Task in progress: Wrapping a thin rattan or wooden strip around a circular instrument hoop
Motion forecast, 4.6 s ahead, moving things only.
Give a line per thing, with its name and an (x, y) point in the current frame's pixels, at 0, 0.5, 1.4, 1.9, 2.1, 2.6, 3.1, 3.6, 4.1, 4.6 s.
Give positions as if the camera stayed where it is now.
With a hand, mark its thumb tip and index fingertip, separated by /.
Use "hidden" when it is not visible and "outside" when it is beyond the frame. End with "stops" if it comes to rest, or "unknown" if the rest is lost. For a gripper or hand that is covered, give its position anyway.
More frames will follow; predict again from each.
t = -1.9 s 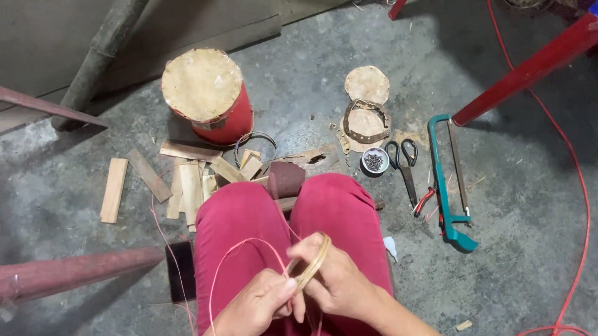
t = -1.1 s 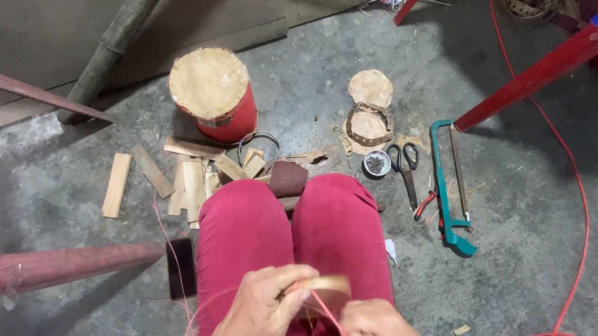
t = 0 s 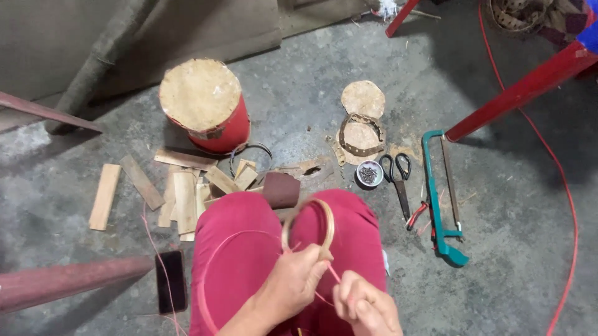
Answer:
round bamboo hoop: (308, 230) (306, 230) (300, 233) (302, 250) (296, 251) (299, 249) (305, 251) (299, 242) (302, 254) (302, 262)
thin pink wrapping strip: (335, 273) (332, 274) (371, 199) (297, 220) (294, 205) (299, 234) (292, 241) (284, 216) (303, 182) (284, 261)
left hand: (325, 265)/(327, 264) (326, 262)/(320, 270) (289, 248)/(292, 289) (290, 272)/(288, 311) (286, 272)/(284, 312) (295, 285)/(303, 270) (316, 283)/(318, 283) (317, 290)/(311, 281) (298, 277)/(297, 308) (285, 276)/(284, 312)
right hand: (361, 305)/(354, 316) (341, 304)/(346, 318) (429, 208)/(449, 164) (304, 275)/(287, 246) (304, 269)/(292, 250) (340, 329)/outside (340, 330)/outside (303, 275)/(301, 287) (495, 254)/(527, 221) (300, 278)/(290, 271)

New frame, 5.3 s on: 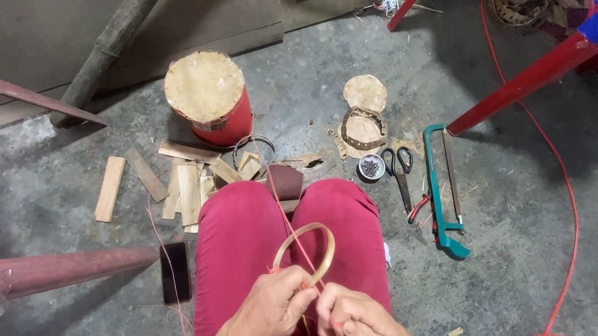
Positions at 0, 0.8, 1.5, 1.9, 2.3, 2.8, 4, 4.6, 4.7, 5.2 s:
round bamboo hoop: (305, 254) (302, 237) (305, 249) (304, 252) (303, 249) (303, 246) (299, 249) (304, 264) (306, 268) (301, 259)
thin pink wrapping strip: (293, 233) (290, 220) (294, 238) (305, 235) (303, 241) (304, 242) (278, 235) (314, 216) (299, 247) (319, 302)
left hand: (307, 293)/(304, 295) (320, 280)/(317, 272) (305, 276)/(305, 306) (308, 284)/(305, 296) (313, 287)/(317, 279) (317, 280)/(316, 281) (287, 271)/(295, 302) (294, 285)/(295, 323) (301, 286)/(296, 325) (303, 292)/(307, 286)
right hand: (340, 325)/outside (295, 271)/(299, 277) (323, 278)/(309, 248) (334, 297)/(330, 298) (355, 329)/outside (328, 325)/outside (336, 306)/(311, 272) (315, 287)/(298, 262) (304, 285)/(287, 271) outside/(341, 335)

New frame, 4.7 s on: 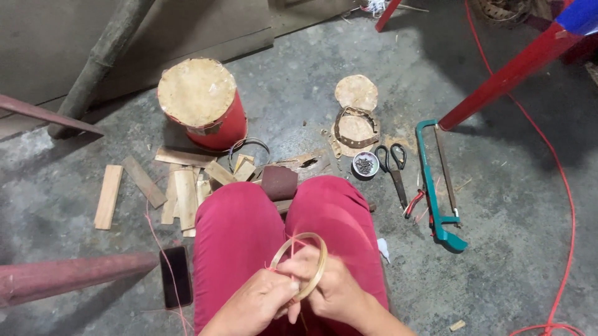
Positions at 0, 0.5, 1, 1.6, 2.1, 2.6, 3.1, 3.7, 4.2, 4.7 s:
round bamboo hoop: (300, 265) (295, 257) (296, 253) (292, 246) (298, 255) (292, 249) (300, 265) (279, 240) (298, 234) (301, 237)
thin pink wrapping strip: (292, 245) (314, 298) (315, 249) (316, 233) (373, 310) (296, 146) (272, 229) (277, 232) (295, 232) (298, 238)
left hand: (295, 283)/(291, 322) (297, 289)/(301, 283) (303, 281)/(306, 278) (315, 288)/(311, 286) (320, 285)/(310, 300) (286, 271)/(291, 296) (283, 277)/(285, 306) (294, 278)/(296, 272) (313, 269)/(315, 265) (317, 271)/(317, 272)
right hand: (299, 283)/(281, 269) outside/(336, 329) (333, 326)/(344, 334) (304, 273)/(303, 294) (521, 304)/(522, 311) (362, 319)/(363, 302) (284, 273)/(277, 269) (318, 317)/(330, 329) (350, 288)/(350, 304) (342, 308)/(344, 324)

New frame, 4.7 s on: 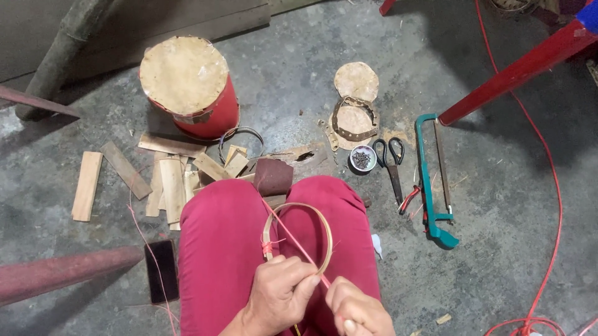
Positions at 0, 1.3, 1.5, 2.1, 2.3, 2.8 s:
round bamboo hoop: (298, 240) (281, 249) (269, 249) (286, 245) (295, 246) (289, 239)
thin pink wrapping strip: (295, 242) (258, 209) (261, 193) (302, 285) (321, 302) (286, 243)
left hand: (314, 277)/(315, 278) (270, 258)/(288, 286) (259, 256)/(271, 283) (279, 275)/(285, 283) (295, 285)/(296, 290) (302, 269)/(300, 270)
right hand: (342, 320)/(343, 334) (307, 258)/(289, 237) (279, 262)/(257, 252) (322, 310)/(325, 318) (334, 332)/outside (344, 319)/(342, 333)

